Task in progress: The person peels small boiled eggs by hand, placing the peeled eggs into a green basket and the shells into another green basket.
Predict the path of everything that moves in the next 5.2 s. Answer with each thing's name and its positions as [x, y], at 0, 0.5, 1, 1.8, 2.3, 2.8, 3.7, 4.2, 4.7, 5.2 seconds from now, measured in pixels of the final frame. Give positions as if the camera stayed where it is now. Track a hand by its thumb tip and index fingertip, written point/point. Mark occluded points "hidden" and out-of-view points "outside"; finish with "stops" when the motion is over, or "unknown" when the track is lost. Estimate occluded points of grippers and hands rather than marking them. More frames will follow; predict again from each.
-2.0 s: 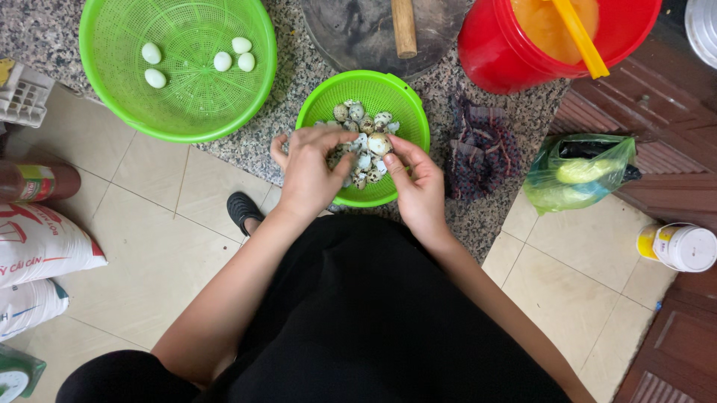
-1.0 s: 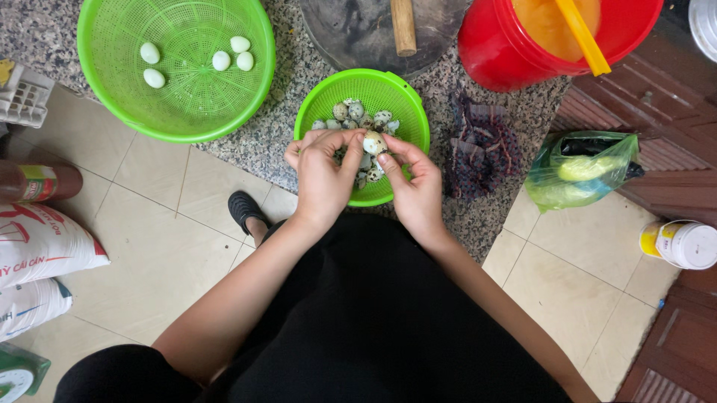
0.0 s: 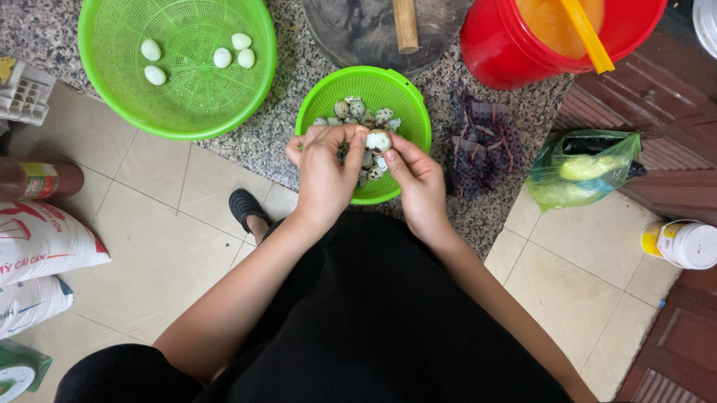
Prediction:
quail egg: [379, 140] [382, 138] [386, 136] [380, 141] [382, 139] [380, 140] [394, 141] [399, 148] [395, 144] [390, 136]
left hand: [364, 137]/[361, 134] [364, 140]/[363, 136] [356, 144]/[351, 139] [347, 148]/[354, 157] [373, 139]/[372, 129] [368, 139]/[369, 134] [363, 138]/[360, 134] [352, 133]/[349, 132] [354, 144]/[354, 145] [363, 159]/[360, 152]
right hand: [387, 152]/[382, 132] [387, 154]/[386, 128] [401, 148]/[387, 134] [396, 148]/[389, 135] [394, 150]/[393, 135] [391, 152]/[389, 137] [410, 141]/[389, 146] [399, 150]/[390, 166] [410, 142]/[384, 155] [403, 147]/[392, 139]

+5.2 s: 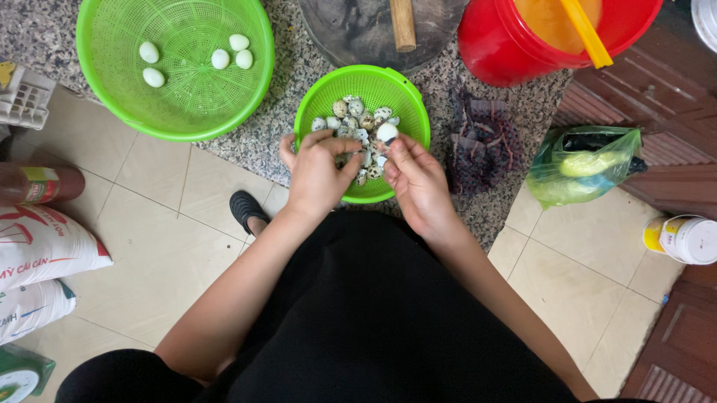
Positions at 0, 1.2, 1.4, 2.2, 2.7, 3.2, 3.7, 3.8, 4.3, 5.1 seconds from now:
quail egg: [388, 134] [372, 131] [371, 131] [378, 133] [385, 130] [384, 130] [381, 134] [381, 135] [381, 136] [387, 130]
left hand: [361, 158]/[358, 151] [361, 145]/[376, 135] [360, 144]/[374, 135] [365, 139]/[372, 130] [371, 143]/[369, 123] [372, 148]/[376, 130] [369, 147]/[367, 137] [369, 146]/[368, 140] [371, 149]/[363, 142] [359, 144]/[357, 141]
right hand: [401, 145]/[390, 138] [405, 142]/[396, 141] [400, 141]/[400, 158] [381, 154]/[385, 139] [383, 149]/[388, 123] [382, 150]/[383, 129] [381, 154]/[383, 131] [381, 154]/[383, 131] [379, 154]/[381, 131] [398, 145]/[383, 136]

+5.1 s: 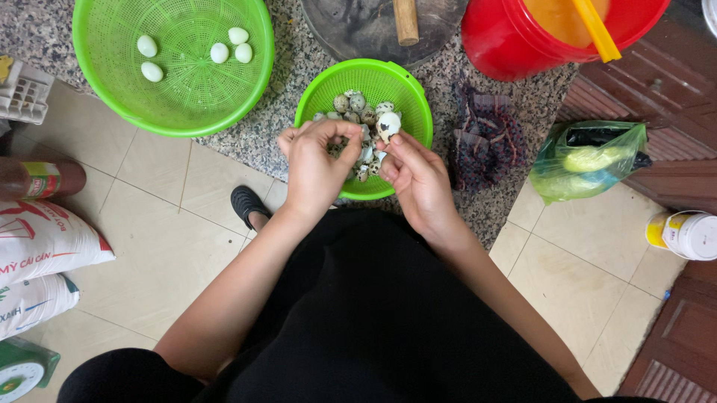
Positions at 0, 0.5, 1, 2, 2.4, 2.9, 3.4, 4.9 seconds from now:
quail egg: [388, 125] [383, 127] [383, 128] [381, 134] [386, 133] [388, 131] [389, 130] [372, 145]
left hand: [359, 139]/[358, 136] [376, 138]/[375, 126] [367, 137]/[372, 127] [365, 138]/[367, 136] [360, 141]/[361, 132] [345, 146]/[356, 144] [348, 153]/[355, 136] [374, 161]/[371, 142]
right hand: [399, 140]/[384, 131] [383, 144]/[380, 123] [389, 146]/[379, 125] [393, 146]/[373, 139] [401, 143]/[373, 132] [402, 141]/[376, 131] [401, 145]/[389, 129] [386, 151]/[384, 140]

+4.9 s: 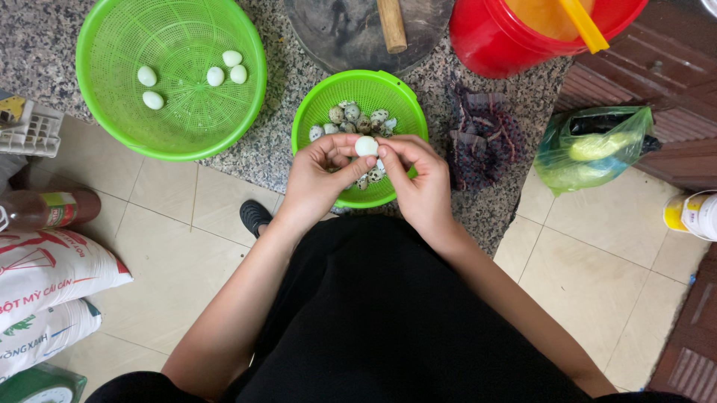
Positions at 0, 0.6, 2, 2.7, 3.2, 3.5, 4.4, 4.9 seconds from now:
quail egg: [366, 147] [372, 148] [350, 143] [348, 144] [343, 138] [350, 134] [366, 137] [343, 122]
strip of eggshell: hidden hidden [388, 137] [405, 129] [409, 124] hidden hidden hidden
left hand: [371, 162]/[366, 143] [371, 165]/[367, 145] [347, 154]/[345, 130] [349, 156]/[341, 133] [335, 147]/[336, 128] [331, 139]/[344, 131] [347, 149]/[360, 145] [319, 134]/[342, 133]
right hand: [381, 151]/[378, 141] [387, 147]/[385, 149] [409, 137]/[400, 139] [428, 129]/[418, 134] [431, 127]/[422, 131] [395, 146]/[400, 135] [371, 155]/[375, 146] [385, 147]/[396, 158]

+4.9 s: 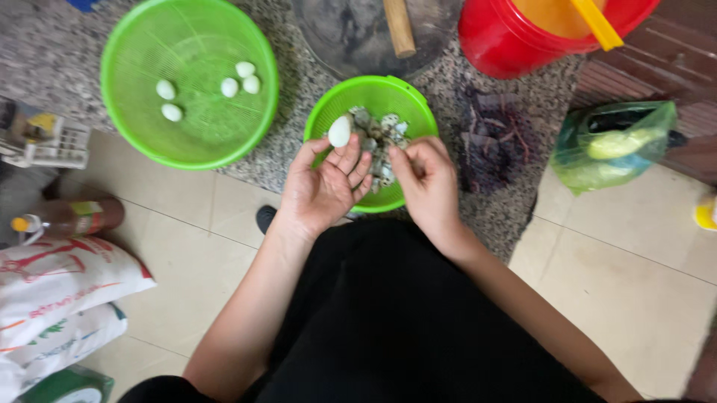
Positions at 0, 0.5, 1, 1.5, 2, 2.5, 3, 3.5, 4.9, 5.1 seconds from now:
quail egg: [339, 131] [255, 119] [186, 128] stops
quail egg: [362, 118] [362, 118] [362, 118] [365, 127] [367, 134] [406, 150] [442, 125] [380, 155] [365, 155] [363, 156]
left hand: [326, 139]/[348, 138] [246, 133]/[263, 123] [296, 128]/[291, 117] [354, 120]/[369, 109] [388, 148]/[361, 126] [388, 182]/[389, 141] [349, 163]/[350, 145] [371, 158]/[378, 145] [362, 164]/[365, 144] [359, 161]/[364, 139]
right hand: [392, 151]/[403, 161] [418, 177]/[411, 170] [408, 151]/[410, 144] [415, 154]/[413, 147] [420, 156]/[421, 147] [398, 161]/[410, 143] [433, 134]/[444, 116] [374, 166]/[382, 145] [374, 162]/[377, 149] [379, 160]/[373, 152]

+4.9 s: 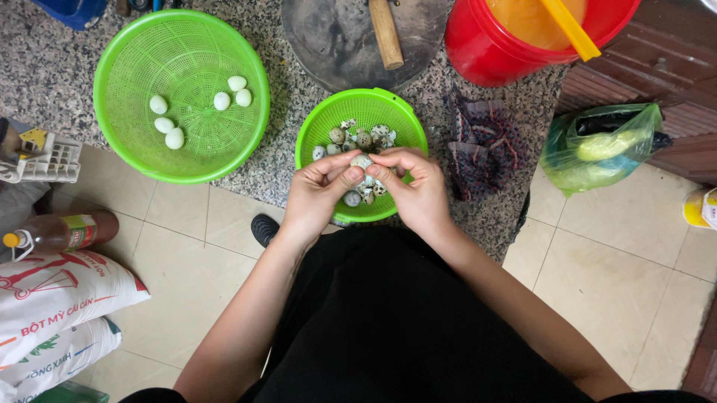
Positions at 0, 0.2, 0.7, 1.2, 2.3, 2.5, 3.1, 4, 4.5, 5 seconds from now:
quail egg: [361, 163] [359, 165] [355, 165] [358, 170] [357, 177] [355, 180] [357, 180] [357, 177] stops
left hand: [358, 173]/[360, 153] [355, 170]/[360, 148] [351, 168]/[355, 152] [356, 180]/[360, 155] [351, 174]/[356, 161] [351, 173]/[358, 169] [356, 175]/[364, 169] [352, 176]/[356, 162] stops
right hand: [370, 170]/[372, 158] [375, 168]/[369, 160] [370, 170]/[367, 152] [367, 173]/[368, 162] [363, 178]/[363, 168] [364, 180]/[365, 173] [365, 178]/[369, 172] [361, 177]/[356, 159] [368, 173]/[365, 166] [376, 166]/[374, 162]

